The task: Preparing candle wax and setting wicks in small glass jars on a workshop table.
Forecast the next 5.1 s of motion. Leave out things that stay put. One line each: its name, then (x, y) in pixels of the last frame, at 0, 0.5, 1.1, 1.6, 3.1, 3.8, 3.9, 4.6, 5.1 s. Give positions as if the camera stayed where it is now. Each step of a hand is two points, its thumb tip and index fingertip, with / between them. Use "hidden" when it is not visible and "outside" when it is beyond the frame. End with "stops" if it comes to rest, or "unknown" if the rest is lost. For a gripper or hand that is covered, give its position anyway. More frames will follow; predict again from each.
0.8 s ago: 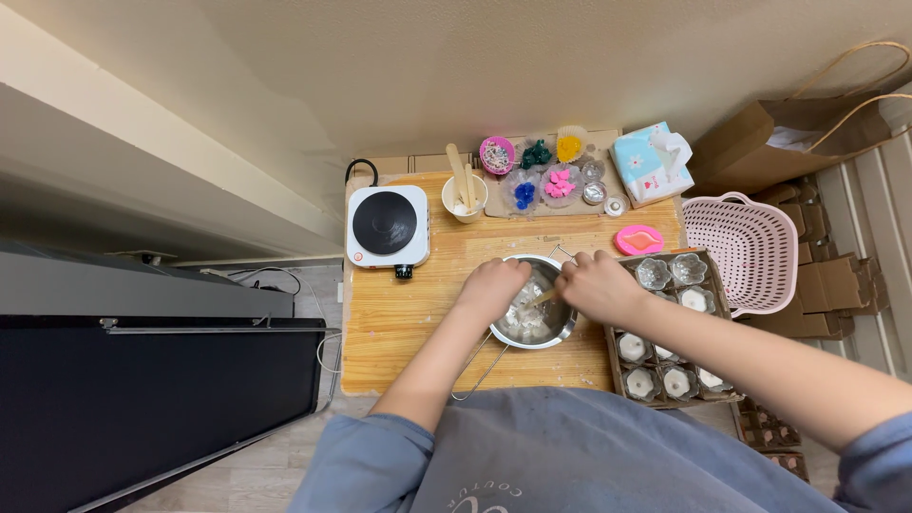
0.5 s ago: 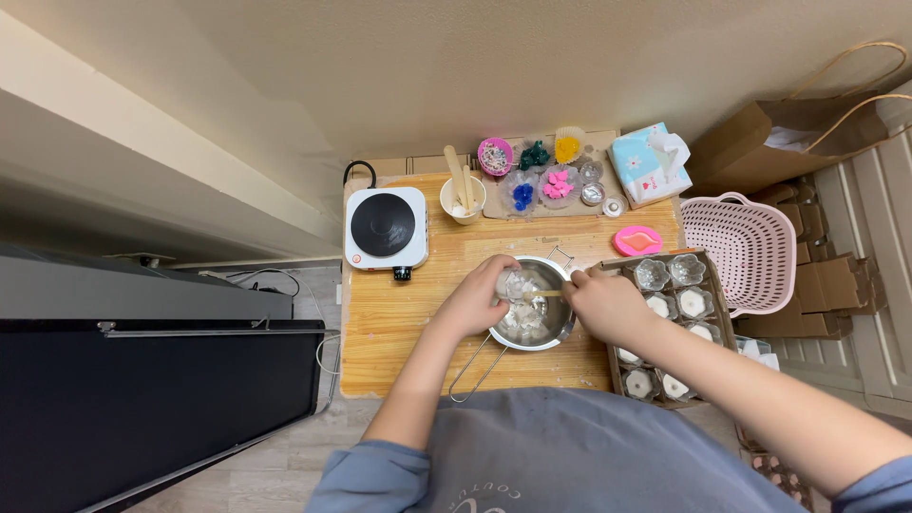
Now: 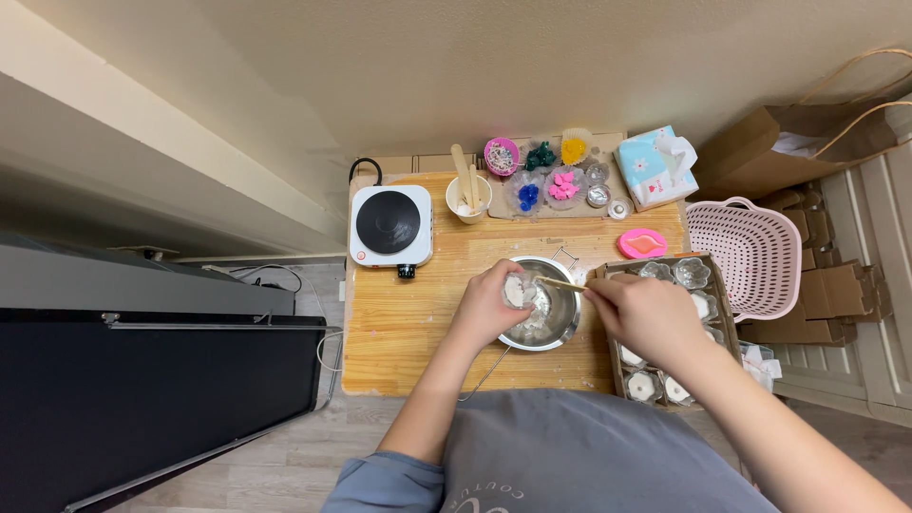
small glass candle jar: (519, 291) (524, 299) (530, 296) (529, 307) (527, 300) (523, 294) (523, 294) (517, 286) (503, 291)
flat wooden stick: (564, 285) (552, 298) (545, 291) (541, 295) (542, 308) (540, 313) (540, 314) (555, 294) (559, 319)
left hand: (532, 307)/(521, 273) (532, 314)/(530, 280) (542, 312)/(536, 281) (529, 325)/(531, 294) (516, 308)/(523, 292) (508, 303)/(521, 291) (509, 306)/(520, 290) (511, 305)/(514, 268) (530, 306)/(503, 269)
right hand: (590, 297)/(595, 293) (581, 313)/(581, 306) (590, 320)/(580, 301) (586, 314)/(564, 282) (555, 314)/(554, 310) (554, 318)/(550, 327) (552, 318)/(549, 331) (574, 304)/(568, 318) (594, 335)/(585, 329)

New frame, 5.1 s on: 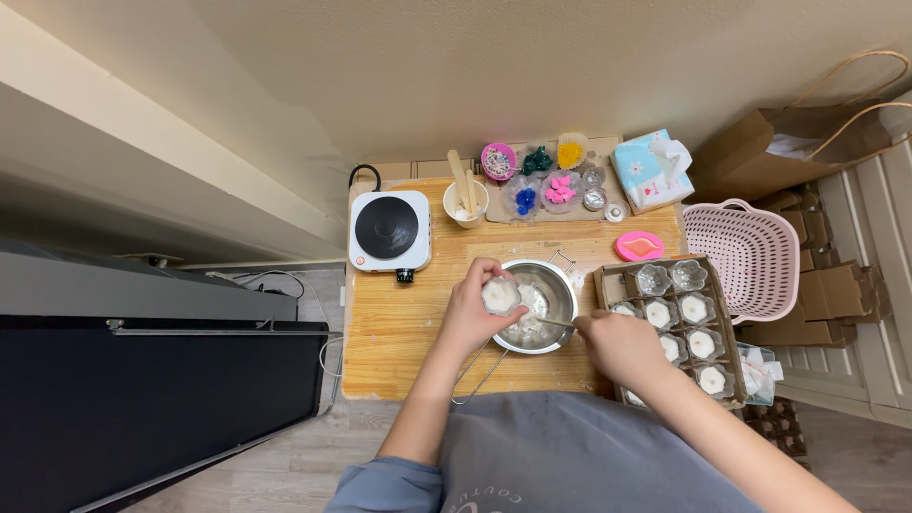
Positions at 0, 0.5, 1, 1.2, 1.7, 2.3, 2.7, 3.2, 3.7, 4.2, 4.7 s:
small glass candle jar: (500, 295) (512, 302) (529, 306) (528, 310) (521, 321) (527, 310) (525, 323) (526, 323) (523, 305) (520, 303) (522, 297)
flat wooden stick: (557, 322) (558, 304) (546, 302) (538, 306) (540, 310) (547, 301) (543, 310) (542, 309) (540, 290) (544, 305) (555, 298)
left hand: (527, 310)/(500, 273) (536, 316)/(517, 285) (537, 317)/(530, 286) (525, 318)/(523, 291) (513, 330)/(518, 307) (519, 319)/(519, 295) (514, 338)/(517, 316) (515, 333)/(526, 313) (514, 317)/(523, 290) (500, 309)/(516, 294) (523, 317)/(526, 278)
right hand: (591, 339)/(583, 333) (586, 328)/(591, 324) (589, 326)/(593, 322) (576, 326)/(576, 318) (566, 316)/(565, 308) (577, 311)/(582, 306) (584, 319)/(581, 308) (560, 318)/(580, 307) (576, 300)/(566, 286) (585, 314)/(577, 303) (594, 318)/(592, 310)

